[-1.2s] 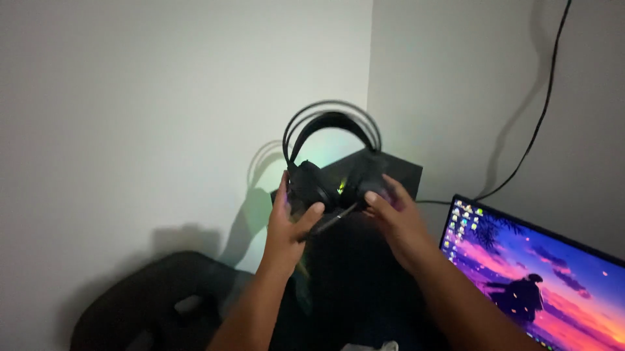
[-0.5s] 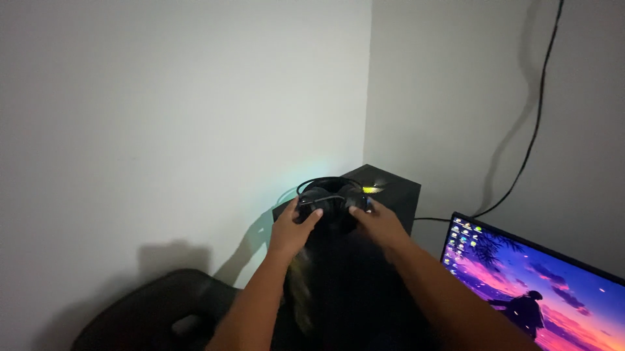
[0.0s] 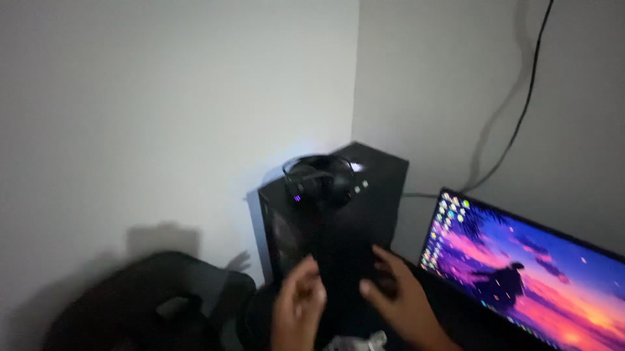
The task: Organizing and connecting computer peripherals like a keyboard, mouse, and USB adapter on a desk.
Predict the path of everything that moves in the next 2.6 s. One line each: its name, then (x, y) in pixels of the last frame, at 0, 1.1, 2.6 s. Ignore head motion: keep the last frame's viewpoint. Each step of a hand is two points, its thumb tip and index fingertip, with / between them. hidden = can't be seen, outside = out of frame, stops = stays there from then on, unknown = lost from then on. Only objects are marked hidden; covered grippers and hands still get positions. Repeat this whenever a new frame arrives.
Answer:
coiled white cable: (376, 342) (369, 343) outside
left hand: (322, 288)/(314, 264) (350, 350)/(356, 343) outside
right hand: (366, 286)/(374, 249) outside outside

